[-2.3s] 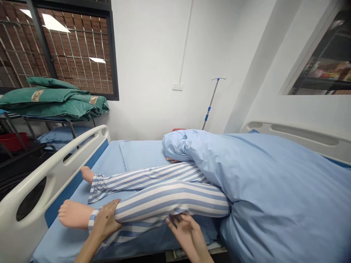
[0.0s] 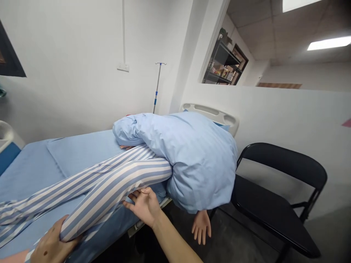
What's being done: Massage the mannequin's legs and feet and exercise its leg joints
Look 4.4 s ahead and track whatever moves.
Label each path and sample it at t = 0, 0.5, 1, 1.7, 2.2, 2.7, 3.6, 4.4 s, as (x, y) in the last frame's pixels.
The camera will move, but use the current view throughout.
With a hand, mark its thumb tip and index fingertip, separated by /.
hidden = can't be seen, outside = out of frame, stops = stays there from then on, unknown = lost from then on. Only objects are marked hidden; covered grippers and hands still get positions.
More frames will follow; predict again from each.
mannequin in striped pajamas: (134, 169) (131, 176) (133, 181) (134, 180) (134, 179) (131, 185) (125, 186) (118, 190)
right hand: (143, 190)/(139, 189) (137, 198)/(134, 195) (128, 211)/(126, 210) (125, 213)/(124, 211) (121, 218)/(120, 218) (94, 217)/(90, 208) (87, 219)/(84, 209) (77, 214)/(78, 216)

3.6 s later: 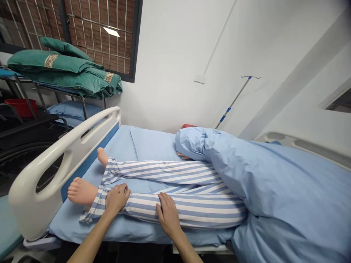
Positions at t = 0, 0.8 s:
right hand: (159, 204)/(157, 193) (153, 195)/(152, 196)

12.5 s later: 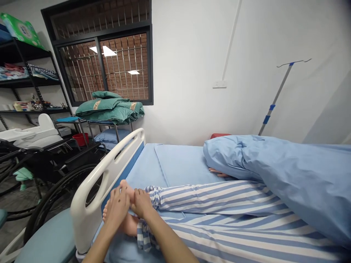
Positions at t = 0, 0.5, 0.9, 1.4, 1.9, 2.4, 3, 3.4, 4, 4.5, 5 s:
mannequin in striped pajamas: (241, 223) (230, 215) (230, 215) (227, 215) (230, 216) (227, 213) (227, 215) (226, 215) (226, 216) (227, 218) (228, 215)
right hand: (133, 204)/(135, 193) (130, 206)/(137, 193) (130, 204)/(137, 194) (128, 207)/(137, 194) (128, 205)/(137, 194) (128, 204)/(137, 195) (129, 206)/(137, 195) (129, 206)/(137, 195) (129, 207)/(137, 195) (131, 211)/(131, 201) (128, 238)/(131, 219)

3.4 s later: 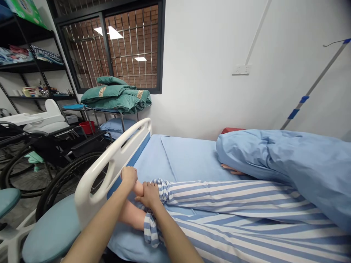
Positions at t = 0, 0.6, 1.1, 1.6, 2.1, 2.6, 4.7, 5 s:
mannequin in striped pajamas: (250, 221) (250, 222) (254, 226) (254, 222) (257, 224) (263, 227) (265, 230) (260, 227)
left hand: (134, 172)/(134, 174) (130, 179)/(133, 174) (120, 193)/(119, 193) (123, 192)/(122, 195) (119, 188)/(117, 192) (116, 192)/(114, 196) (123, 190)/(121, 192) (125, 188)/(123, 190)
right hand: (135, 198)/(144, 188) (135, 199)/(143, 187) (138, 205)/(138, 194) (135, 232)/(137, 212) stops

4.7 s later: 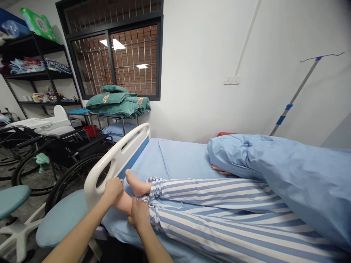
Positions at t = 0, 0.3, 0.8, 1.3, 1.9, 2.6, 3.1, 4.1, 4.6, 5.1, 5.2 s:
mannequin in striped pajamas: (233, 213) (231, 212) (233, 214) (235, 215) (243, 218) (238, 216) (238, 215) (249, 221) (247, 221) stops
left hand: (123, 183)/(121, 185) (125, 182)/(123, 184) (124, 182)/(122, 185) (115, 200)/(114, 197) (147, 223)/(145, 225) (133, 204)/(124, 211) (137, 205)/(136, 198) (138, 183)/(138, 182) (135, 185)/(134, 181) (140, 182)/(141, 180) (140, 182)/(141, 180)
right hand: (130, 218)/(134, 203) (130, 217)/(135, 203) (130, 218)/(135, 202) (131, 212)/(131, 202) (150, 208)/(149, 203) (138, 204)/(137, 198) (158, 200)/(156, 197) (166, 205)/(166, 203) stops

